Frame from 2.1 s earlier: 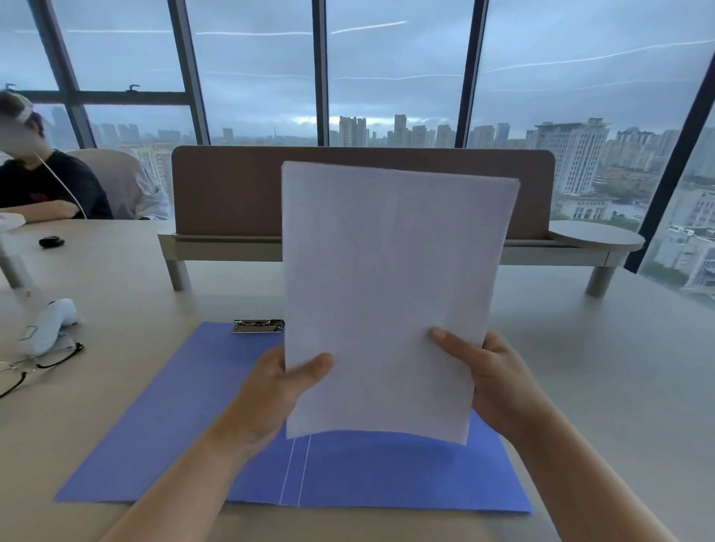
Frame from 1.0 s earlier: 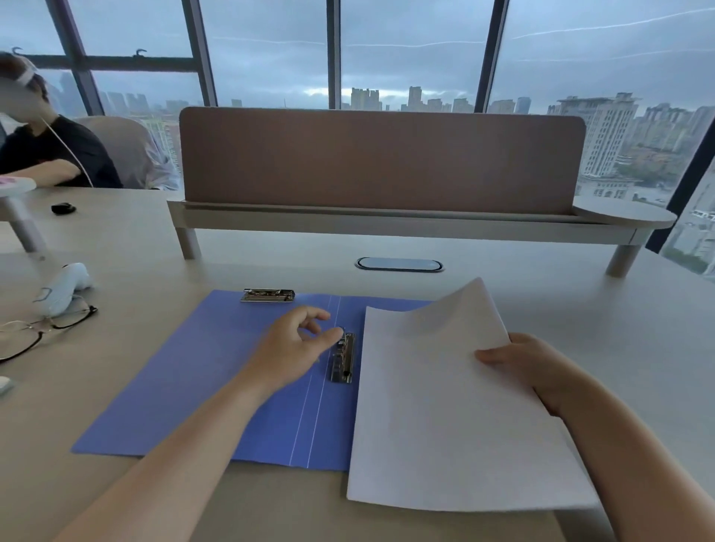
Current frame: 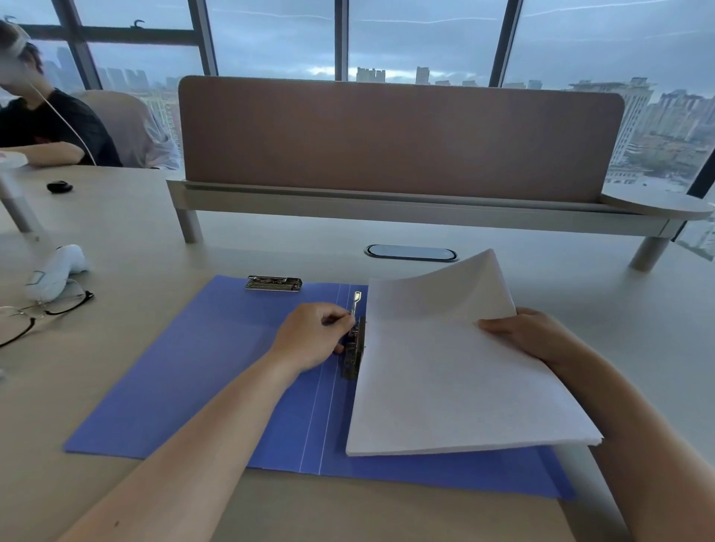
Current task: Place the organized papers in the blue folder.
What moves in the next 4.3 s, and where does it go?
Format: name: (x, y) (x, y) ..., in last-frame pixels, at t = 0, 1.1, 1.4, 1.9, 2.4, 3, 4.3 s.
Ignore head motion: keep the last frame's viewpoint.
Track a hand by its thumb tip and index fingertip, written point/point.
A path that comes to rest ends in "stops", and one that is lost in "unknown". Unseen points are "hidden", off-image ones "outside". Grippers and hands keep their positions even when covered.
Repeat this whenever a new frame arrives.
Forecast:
stack of white papers: (452, 367) (467, 364) (455, 363) (446, 361) (445, 373) (449, 380) (450, 380)
left hand: (352, 316)/(357, 320) (352, 321)/(349, 323) (364, 327)/(362, 310) (379, 349)/(363, 301) (354, 323)/(355, 317) (349, 309)/(351, 308) (361, 342)/(364, 302)
right hand: (480, 328)/(477, 327) (495, 330)/(493, 329) (485, 329)/(483, 328) (472, 322)/(466, 323) (491, 327)/(477, 325) (499, 331)/(479, 326) (497, 332)/(478, 320)

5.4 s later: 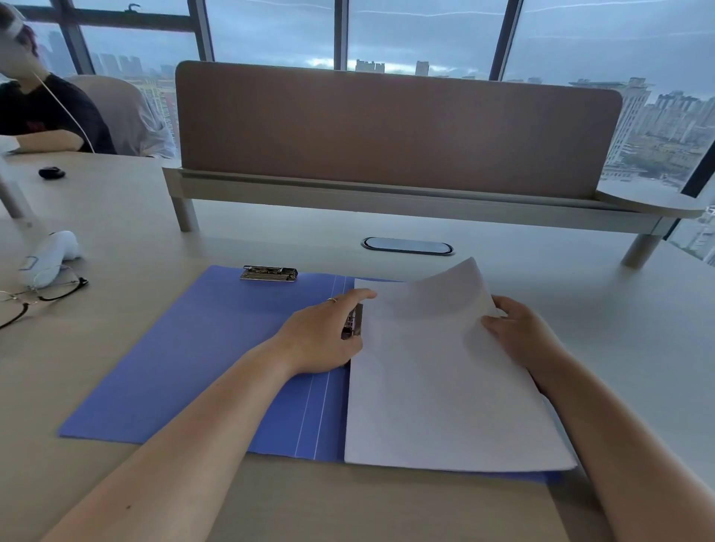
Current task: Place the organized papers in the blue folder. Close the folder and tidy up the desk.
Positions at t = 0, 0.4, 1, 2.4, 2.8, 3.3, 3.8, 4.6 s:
stack of white papers: (440, 373) (437, 374) (433, 363) stops
left hand: (356, 334)/(375, 290) (356, 342)/(359, 279) (361, 345)/(353, 277) (337, 311)/(347, 306) (340, 327)/(346, 312) (347, 365)/(350, 339) (342, 361)/(352, 341) (194, 288)/(199, 275)
right hand: (489, 324)/(471, 305) (486, 326)/(467, 316) (484, 319)/(464, 310) (479, 341)/(466, 335) (478, 321)/(478, 326) (458, 330)/(480, 309) (390, 373)/(386, 335) (394, 369)/(387, 332)

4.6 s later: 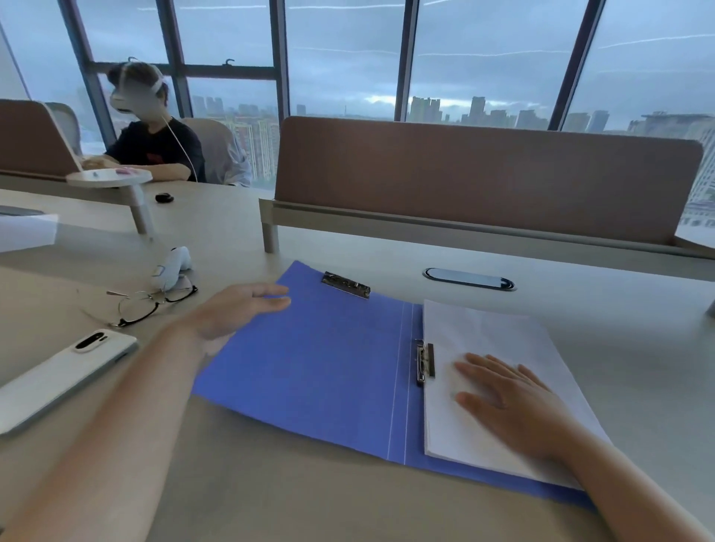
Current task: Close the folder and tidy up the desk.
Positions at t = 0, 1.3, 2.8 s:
blue folder with metal clips: (397, 378) (516, 401) outside
left hand: (295, 302)/(295, 291) (465, 382)/(456, 350) outside
right hand: (462, 392)/(452, 358) (602, 362)/(589, 362) outside

